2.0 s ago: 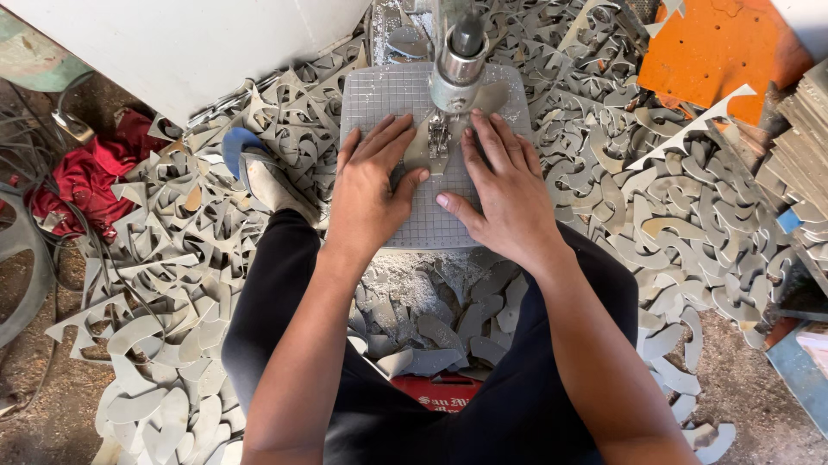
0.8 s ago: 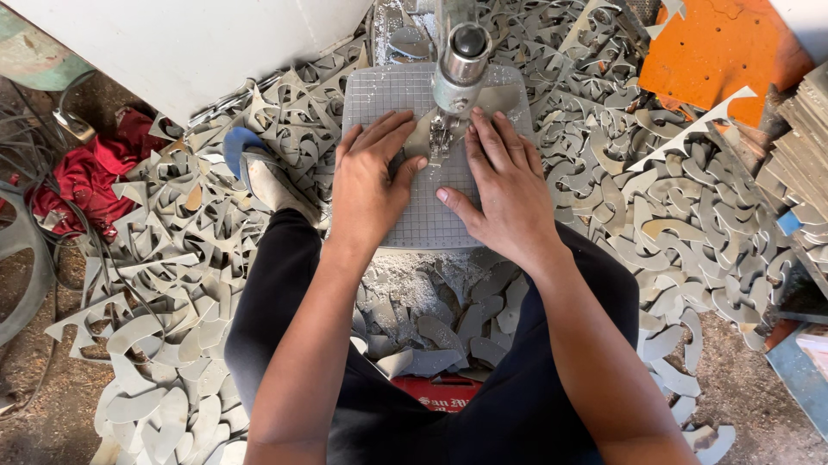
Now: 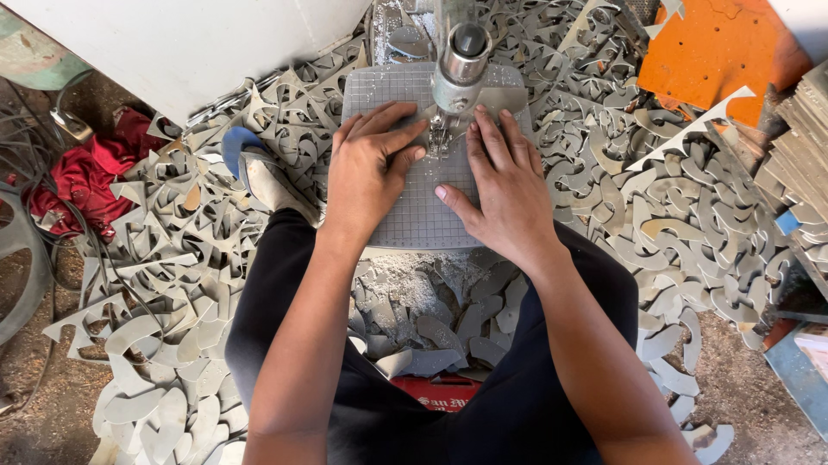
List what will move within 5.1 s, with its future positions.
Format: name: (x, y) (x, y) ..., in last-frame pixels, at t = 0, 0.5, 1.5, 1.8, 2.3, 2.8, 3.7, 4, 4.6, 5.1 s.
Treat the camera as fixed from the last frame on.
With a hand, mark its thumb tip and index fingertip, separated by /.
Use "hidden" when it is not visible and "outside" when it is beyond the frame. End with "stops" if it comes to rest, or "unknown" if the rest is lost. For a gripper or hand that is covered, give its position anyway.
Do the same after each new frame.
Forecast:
curved gray cutout with tan patch: (457, 108) (460, 105) (397, 149) (406, 183) (699, 196) stops
curved gray sheet piece: hidden hidden hidden hidden hidden hidden (487, 352) (466, 214) (455, 202) (503, 212)
left hand: (422, 153)/(427, 124) (423, 149)/(428, 118) (396, 230)/(397, 209) (427, 261)/(429, 258) (443, 317)/(448, 300) (443, 313)/(441, 299) (472, 338)/(481, 328) (424, 224)/(435, 212) (420, 216)/(420, 193) (474, 231)/(471, 192)
right hand: (441, 189)/(477, 132) (441, 189)/(477, 130) (571, 121)/(619, 77) (443, 269)/(441, 228) (622, 263)/(668, 219) (470, 310)/(459, 269) (527, 280)/(517, 275) (502, 221)/(501, 201) (476, 238)/(485, 199) (535, 216)/(543, 195)

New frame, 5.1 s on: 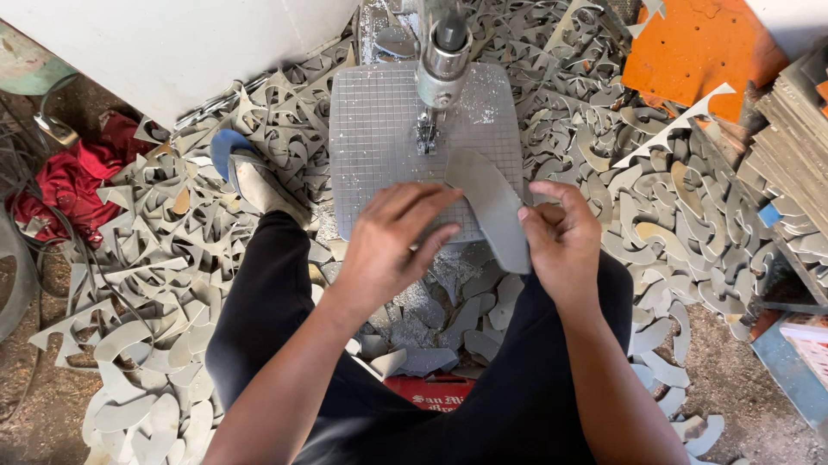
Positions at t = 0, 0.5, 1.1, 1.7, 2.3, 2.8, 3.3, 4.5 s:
curved gray sheet piece: (493, 209) (470, 204) (440, 186) (438, 171) (439, 166) stops
left hand: (464, 228)/(461, 190) (431, 245)/(433, 215) (394, 211)/(400, 178) (410, 197)/(400, 166) (414, 193)/(403, 163) (411, 188)/(402, 159) (403, 180)/(400, 147) (397, 156)/(379, 133)
right hand: (524, 212)/(532, 191) (499, 212)/(500, 195) (466, 213)/(482, 201) (460, 187)/(478, 182) (460, 183)/(479, 178) (457, 184)/(476, 178) (456, 187)/(473, 181) (459, 189)/(490, 160)

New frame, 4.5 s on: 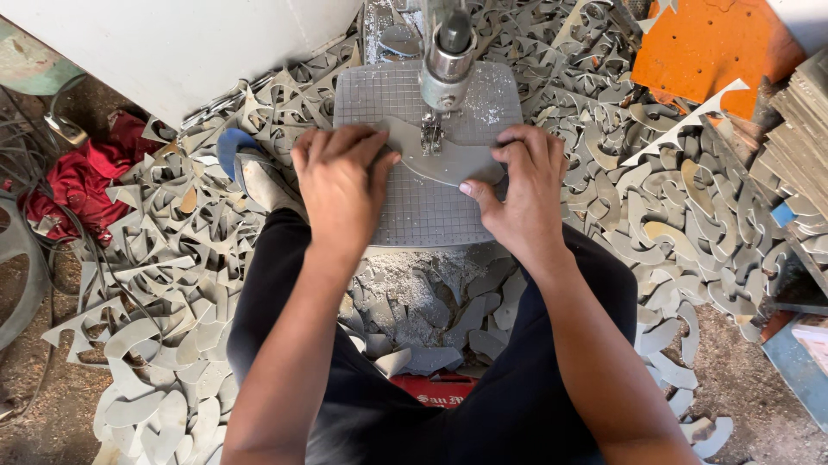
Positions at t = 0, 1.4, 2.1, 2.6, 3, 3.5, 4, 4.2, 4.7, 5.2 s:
curved gray sheet piece: (442, 160) (433, 155) (433, 152) (433, 152) (434, 148) (434, 143) (432, 138) (432, 138) (433, 131) (436, 127)
left hand: (401, 156)/(383, 133) (443, 188)/(401, 106) (435, 172)/(412, 106) (431, 164)/(405, 109) (427, 191)/(410, 141) (437, 201)/(409, 137) (432, 193)/(407, 137) (432, 192)/(407, 137) (430, 187)/(405, 138) (425, 180)/(402, 138)
right hand: (465, 188)/(496, 159) (455, 209)/(480, 177) (433, 210)/(469, 186) (421, 204)/(469, 150) (419, 209)/(460, 128) (439, 215)/(464, 127) (435, 206)/(465, 127) stops

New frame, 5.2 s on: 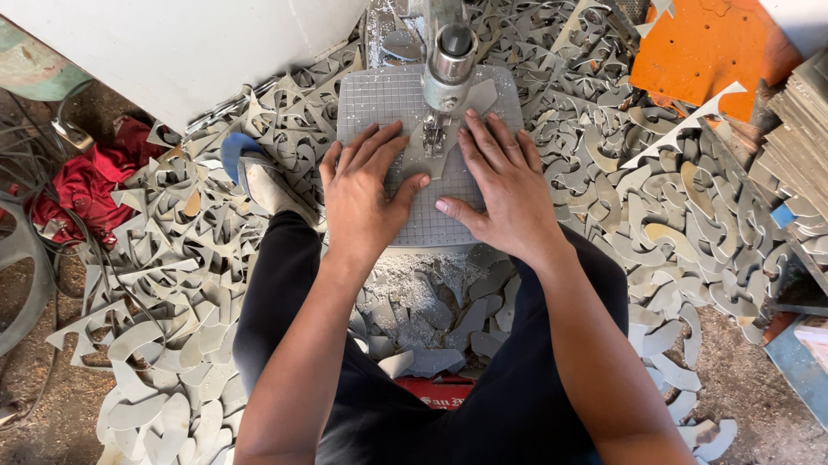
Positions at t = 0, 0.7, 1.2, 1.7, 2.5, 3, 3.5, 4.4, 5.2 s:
curved gray sheet piece: (437, 129) (440, 124) (441, 122) (444, 117) (448, 112) (451, 107) (397, 75) (419, 201) hidden
left hand: (427, 182)/(405, 140) (424, 174)/(403, 136) (423, 170)/(402, 132) (422, 166)/(402, 128) (421, 157)/(414, 127) (421, 151)/(416, 116) (404, 117)/(392, 93) (421, 239)/(410, 245) (439, 308)/(451, 283)
right hand: (439, 203)/(466, 132) (440, 197)/(466, 131) (438, 194)/(467, 128) (440, 194)/(469, 128) (441, 193)/(469, 127) (442, 188)/(471, 125) (466, 171)/(476, 145) (466, 265)/(465, 242) (459, 319)/(482, 310)

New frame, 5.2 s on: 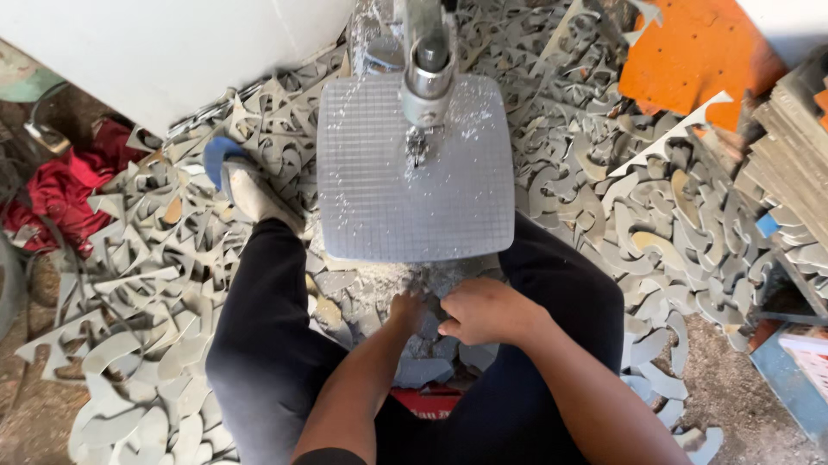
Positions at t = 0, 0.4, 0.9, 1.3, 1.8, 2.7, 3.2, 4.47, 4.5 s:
blue-gray curved sheet piece: hidden (444, 284) (465, 281) (439, 211) (502, 226) (432, 202) (433, 198) stops
left hand: (427, 319)/(439, 293) (437, 310)/(436, 306) (438, 278)/(431, 270) (405, 234)/(387, 188) (471, 301)/(473, 255) (420, 228)/(394, 179) (421, 224)/(394, 179) (416, 212)/(398, 176) (416, 212)/(398, 176)
right hand: (446, 332)/(469, 322) (456, 315)/(465, 296) (506, 273)/(507, 266) (493, 209)/(492, 186) (461, 278)/(466, 252) (466, 237)/(464, 206) (465, 231)/(464, 200) (460, 226)/(463, 198) (459, 226)/(463, 198)

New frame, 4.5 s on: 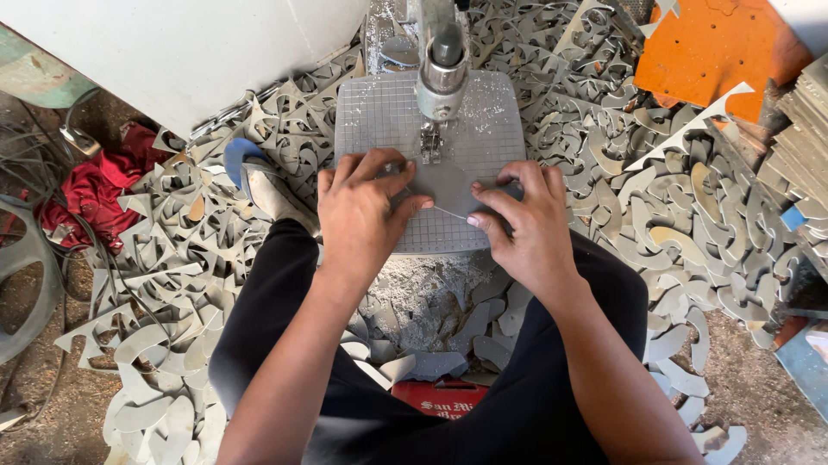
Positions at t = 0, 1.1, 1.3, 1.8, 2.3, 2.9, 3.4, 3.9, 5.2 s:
blue-gray curved sheet piece: (446, 190) (443, 182) (442, 180) (441, 180) (443, 179) (447, 186) (441, 183) (438, 179) (428, 177)
left hand: (430, 206)/(412, 172) (413, 193)/(410, 149) (415, 188)/(408, 143) (442, 201)/(406, 140) (442, 193)/(405, 135) (439, 189)/(411, 123) (435, 185)/(421, 116) (433, 180)/(412, 120) (423, 184)/(420, 128)
right hand: (472, 220)/(476, 193) (450, 218)/(466, 195) (448, 215)/(465, 193) (447, 210)/(465, 189) (449, 214)/(474, 182) (462, 219)/(489, 202) (449, 219)/(474, 210) (438, 215)/(465, 209) (414, 229)/(464, 150)

